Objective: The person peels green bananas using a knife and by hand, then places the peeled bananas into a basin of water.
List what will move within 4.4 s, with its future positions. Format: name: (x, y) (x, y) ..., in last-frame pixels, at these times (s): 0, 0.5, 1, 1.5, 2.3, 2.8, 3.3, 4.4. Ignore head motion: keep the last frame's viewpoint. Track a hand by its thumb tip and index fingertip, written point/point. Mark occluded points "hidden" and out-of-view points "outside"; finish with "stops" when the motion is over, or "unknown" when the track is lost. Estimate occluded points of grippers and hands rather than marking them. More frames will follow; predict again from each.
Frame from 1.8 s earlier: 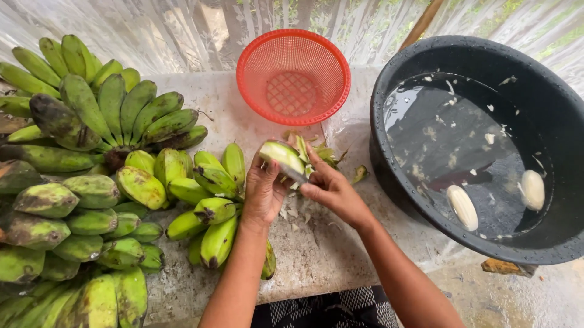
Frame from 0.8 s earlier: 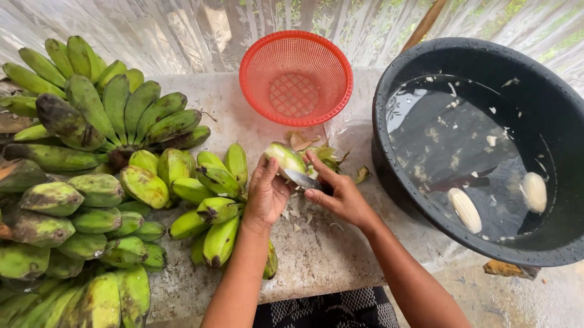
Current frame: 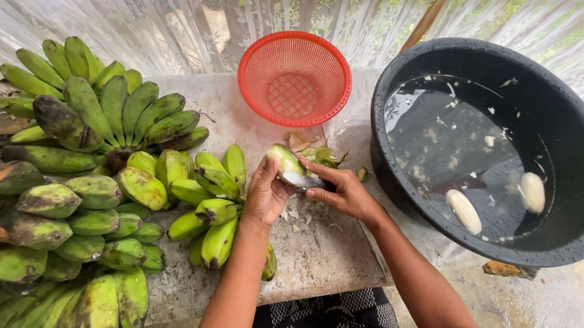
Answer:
short banana with pale flesh: (287, 162) (289, 163) (292, 163) (293, 162) (295, 162) (301, 169) (283, 159) (276, 160)
dark-handled kitchen knife: (322, 186) (317, 206) (324, 183) (321, 190) (320, 183) (340, 181) (351, 167) (303, 188)
left hand: (271, 160)/(284, 150) (280, 164)/(282, 146) (283, 167)/(287, 148) (295, 170)/(289, 144) (303, 174)/(293, 146) (298, 176)/(297, 149) (266, 160)/(279, 145) (267, 160)/(276, 146)
right hand: (307, 196)/(301, 161) (314, 181)/(309, 163) (307, 183)/(301, 154) (316, 170)/(309, 161) (308, 174)/(302, 150) (332, 163)/(316, 156) (348, 148)/(339, 138) (292, 184)/(293, 156)

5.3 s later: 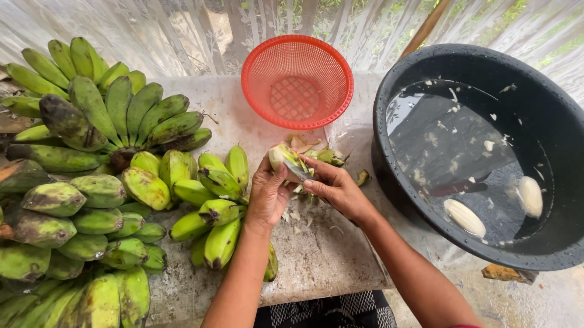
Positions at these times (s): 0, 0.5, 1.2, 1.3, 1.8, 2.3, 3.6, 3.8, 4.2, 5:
short banana with pale flesh: (287, 163) (290, 165) (306, 171) (304, 169) (283, 160) (281, 159) (283, 161) (285, 161) (288, 158) (283, 162)
dark-handled kitchen knife: (315, 185) (318, 186) (332, 200) (331, 197) (334, 187) (316, 186) (312, 193) (315, 206) (331, 196) (317, 191)
left hand: (279, 167)/(282, 146) (289, 170)/(287, 146) (318, 183)/(307, 152) (313, 178)/(302, 148) (269, 162)/(279, 147) (269, 159)/(277, 148) (283, 166)/(277, 146) (284, 167)/(278, 146) (283, 165)/(279, 143) (277, 162)/(280, 148)
right hand: (304, 185)/(299, 156) (311, 175)/(303, 169) (320, 168)/(315, 169) (322, 168)/(317, 169) (335, 161)/(324, 168) (304, 197)/(313, 149) (306, 182)/(300, 163) (312, 180)/(304, 166) (332, 166)/(323, 172) (300, 202)/(301, 166)

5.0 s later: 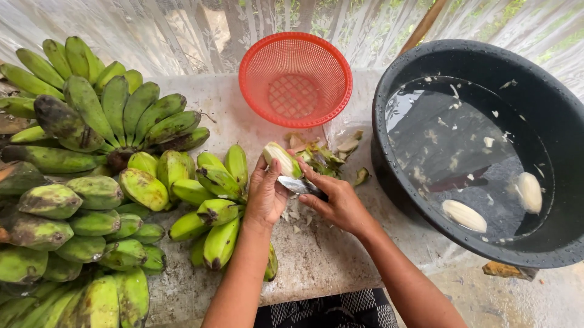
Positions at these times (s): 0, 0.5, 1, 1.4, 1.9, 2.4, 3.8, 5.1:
short banana with pale flesh: (282, 161) (289, 164) (289, 160) (287, 162) (289, 163) (291, 162) (287, 160) (295, 170)
dark-handled kitchen knife: (316, 190) (326, 199) (316, 185) (308, 190) (316, 197) (317, 178) (320, 190) (341, 187)
left hand: (275, 162)/(278, 148) (281, 166)/(282, 144) (280, 164)/(282, 143) (281, 164)/(280, 144) (285, 168)/(282, 143) (296, 170)/(289, 147) (274, 160)/(278, 143) (286, 166)/(293, 148)
right hand: (299, 201)/(300, 166) (320, 178)/(311, 169) (306, 190)/(305, 156) (300, 187)/(302, 161) (312, 175)/(306, 164) (302, 179)/(299, 151) (302, 203)/(303, 153) (340, 163)/(326, 153)

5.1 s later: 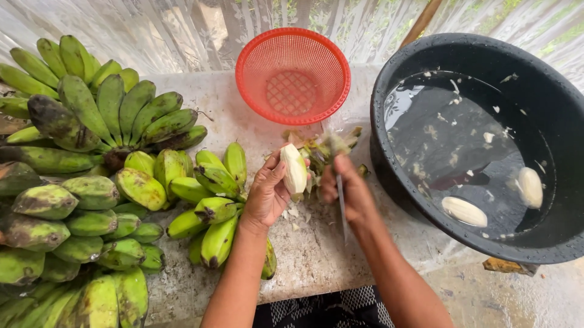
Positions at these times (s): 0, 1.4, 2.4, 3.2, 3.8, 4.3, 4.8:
dark-handled kitchen knife: (339, 185) (348, 181) (344, 164) (320, 182) (314, 186) (306, 194) (324, 174)
left hand: (283, 164)/(291, 146) (281, 160)/(296, 145) (282, 161)/(295, 149) (279, 161)/(290, 148) (275, 161)/(286, 146) (269, 157)/(282, 142) (273, 160)/(291, 150)
right hand: (338, 160)/(324, 151) (338, 166)/(331, 146) (338, 164)/(323, 153) (305, 185)/(307, 183) (300, 188)/(303, 185) (293, 198)/(294, 186) (311, 172)/(307, 171)

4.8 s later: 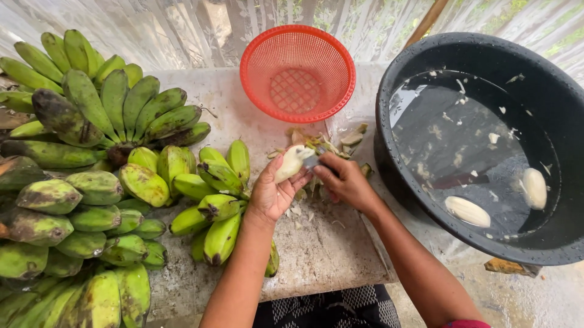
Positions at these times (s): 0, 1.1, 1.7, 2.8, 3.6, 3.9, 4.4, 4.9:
dark-handled kitchen knife: (328, 171) (335, 179) (328, 174) (326, 162) (314, 166) (308, 190) (310, 191) (323, 171)
left hand: (278, 157)/(295, 147) (289, 165)/(303, 150) (282, 160)/(297, 148) (275, 155)/(292, 145) (269, 151)/(285, 138) (268, 152)/(281, 139) (274, 153)/(290, 139) (273, 154)/(289, 143)
right hand: (315, 170)/(311, 169) (322, 161)/(313, 164) (316, 169)/(316, 172) (315, 156)/(320, 164) (303, 168)/(303, 153) (295, 194)/(293, 181) (296, 195)/(292, 179) (308, 169)/(316, 169)

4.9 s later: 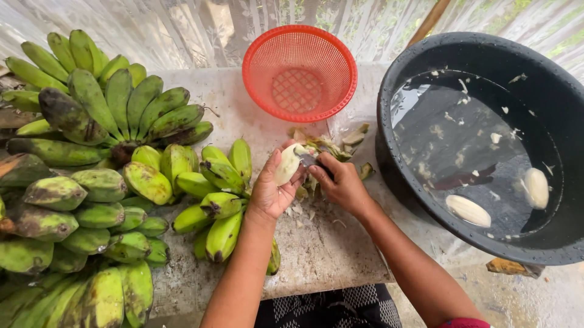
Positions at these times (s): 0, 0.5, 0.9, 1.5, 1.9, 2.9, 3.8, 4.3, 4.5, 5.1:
dark-handled kitchen knife: (324, 169) (312, 191) (317, 177) (311, 189) (318, 178) (319, 182) (332, 163) (311, 194) (340, 174) (339, 173)
left hand: (275, 152)/(291, 142) (271, 149)/(289, 140) (276, 152)/(291, 143) (274, 149)/(294, 141) (278, 153)/(290, 138) (282, 158)/(288, 139) (275, 152)/(294, 142) (275, 152)/(291, 138) (283, 161)/(283, 137) (304, 175)/(294, 140)
right hand: (310, 167)/(317, 167) (297, 195)/(304, 188) (302, 177)/(301, 165) (296, 191)/(304, 185) (301, 178)/(301, 161) (308, 182)/(318, 180) (318, 159)/(320, 162) (293, 198)/(300, 195) (325, 165)/(326, 174) (332, 162)/(335, 172)

